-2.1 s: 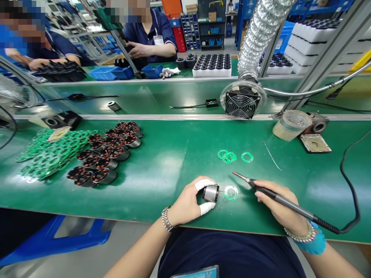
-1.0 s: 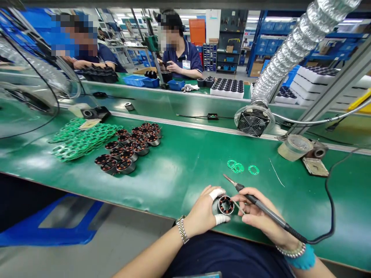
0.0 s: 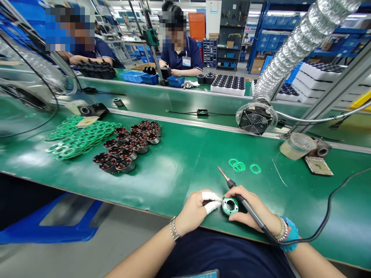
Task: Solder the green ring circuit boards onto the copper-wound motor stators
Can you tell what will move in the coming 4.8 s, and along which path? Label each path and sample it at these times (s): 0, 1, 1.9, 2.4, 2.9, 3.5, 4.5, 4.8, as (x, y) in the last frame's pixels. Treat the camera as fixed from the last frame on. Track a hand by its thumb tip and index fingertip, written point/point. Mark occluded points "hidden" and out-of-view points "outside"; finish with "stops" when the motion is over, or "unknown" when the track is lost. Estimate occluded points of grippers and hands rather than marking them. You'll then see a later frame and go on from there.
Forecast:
soldering iron: (250, 210) (251, 214) (281, 235) (285, 234) (254, 214) (249, 221) (288, 236) (287, 234)
left hand: (222, 206)/(223, 207) (227, 205)/(222, 205) (225, 207)/(222, 207) (224, 207)/(222, 208) (221, 208)/(223, 205) (233, 210)/(227, 212) (229, 212)/(224, 214) (229, 213)/(224, 213)
right hand: (229, 219)/(227, 198) (230, 219)/(227, 196) (258, 226)/(248, 221) (260, 223)/(251, 217) (236, 212)/(229, 199) (236, 207)/(229, 202) (264, 227)/(255, 221) (261, 226)/(253, 221)

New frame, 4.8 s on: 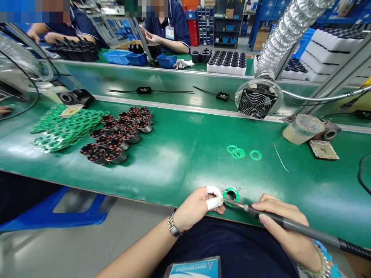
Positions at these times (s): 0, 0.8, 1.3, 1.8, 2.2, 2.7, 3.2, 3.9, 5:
soldering iron: (290, 225) (257, 206) (251, 213) (251, 213) (275, 228) (286, 233) (286, 233) (268, 217) (262, 203)
left hand: (227, 202)/(222, 202) (224, 202)/(222, 199) (230, 206)/(225, 206) (227, 202)/(223, 203) (226, 201)/(222, 202) (226, 200)/(222, 202) (226, 200)/(222, 202) (226, 203)/(222, 198) (232, 206)/(229, 187)
right hand: (261, 215)/(252, 210) (236, 203)/(230, 189) (234, 204)/(233, 189) (234, 204)/(233, 190) (251, 213)/(244, 206) (260, 221)/(250, 215) (260, 221)/(250, 216) (247, 205)/(246, 192) (241, 196)/(244, 179)

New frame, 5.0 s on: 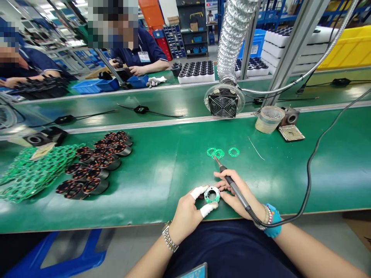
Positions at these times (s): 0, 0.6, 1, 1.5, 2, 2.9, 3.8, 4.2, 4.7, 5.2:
soldering iron: (239, 195) (238, 208) (235, 205) (235, 204) (233, 207) (230, 211) (238, 210) (240, 208) (234, 209) (233, 209)
left hand: (215, 205)/(211, 188) (215, 204)/(211, 186) (203, 206)/(206, 205) (200, 210)/(204, 201) (205, 204)/(206, 207) (199, 214)/(208, 202) (214, 207)/(211, 189) (214, 206)/(211, 189) (196, 206)/(201, 199) (198, 204)/(202, 201)
right hand: (221, 193)/(220, 177) (221, 203)/(215, 189) (216, 201)/(212, 188) (217, 202)/(213, 189) (217, 201)/(212, 190) (216, 201)/(210, 192) (219, 202)/(217, 191) (219, 202)/(217, 190) (216, 205)/(212, 191) (215, 205)/(211, 193)

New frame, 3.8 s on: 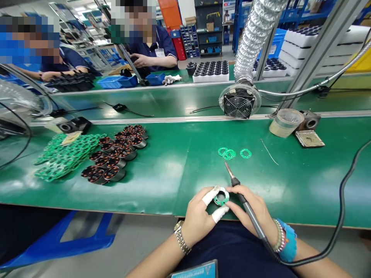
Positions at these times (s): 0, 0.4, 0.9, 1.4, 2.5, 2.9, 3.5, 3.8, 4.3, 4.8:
soldering iron: (250, 213) (253, 211) (246, 211) (245, 211) (245, 210) stops
left hand: (224, 207)/(222, 188) (225, 205)/(222, 188) (206, 204)/(211, 197) (209, 202)/(212, 200) (211, 202)/(214, 201) (218, 198)/(214, 200) (219, 195)/(214, 193) (214, 193)/(216, 189) (216, 195)/(217, 204) (216, 199)/(216, 204)

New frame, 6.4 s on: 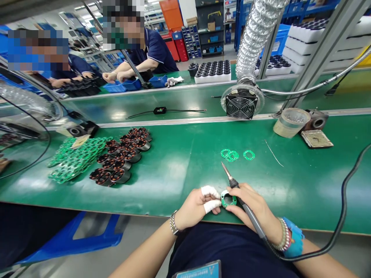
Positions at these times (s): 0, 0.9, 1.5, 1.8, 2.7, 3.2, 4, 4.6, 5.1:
soldering iron: (248, 211) (267, 195) (259, 163) (258, 162) (251, 178) (247, 189) (242, 202) (247, 210) (268, 200)
copper-wound motor stator: (228, 200) (226, 201) (202, 100) (200, 101) (162, 112) stops
green ring circuit board: (228, 198) (227, 199) (202, 98) (200, 98) (161, 109) stops
green ring circuit board: (249, 154) (249, 154) (249, 154) (249, 156) (242, 172) (238, 181) (229, 190) stops
copper-wound motor stator: hidden hidden hidden hidden (158, 141) (157, 151) (204, 194) (208, 202) (209, 195)
bunch of copper-wound motor stators: (137, 137) (137, 137) (137, 137) (137, 137) (145, 148) (151, 151) stops
left hand: (223, 204)/(220, 203) (233, 219)/(230, 188) (208, 113)/(202, 108) (207, 114)/(198, 108) (166, 147)/(161, 136) (171, 148)/(170, 144) (207, 205)/(205, 185) (209, 213)/(214, 196) (211, 204)/(214, 187)
right hand: (230, 207)/(227, 196) (247, 184)/(246, 173) (250, 161)/(248, 150) (250, 161)/(248, 152) unknown

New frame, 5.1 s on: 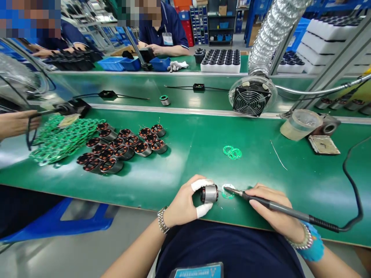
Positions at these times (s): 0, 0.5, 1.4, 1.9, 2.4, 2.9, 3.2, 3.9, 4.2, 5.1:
soldering iron: (274, 206) (273, 207) (275, 206) (343, 156) outside outside (370, 179) (261, 208) (259, 206) (232, 203)
green ring circuit board: (228, 191) (228, 191) (228, 191) (228, 191) (228, 191) (228, 191) (228, 191) (235, 191) (226, 186) (217, 192)
left hand: (210, 204)/(215, 186) (210, 202)/(214, 185) (210, 202)/(214, 185) (209, 202)/(216, 187) (210, 201)/(215, 187) (210, 202)/(215, 188) (208, 203)/(215, 187) (217, 206)/(218, 187) (221, 210)/(216, 185) (218, 206)/(214, 185)
right hand: (251, 200)/(245, 195) (249, 201)/(242, 198) (251, 201)/(244, 196) (318, 141)/(320, 132) (359, 145)/(359, 140) (365, 158)/(362, 156) (335, 165)/(335, 159) (236, 203)/(237, 189) (232, 203)/(230, 186) (211, 209)/(208, 187)

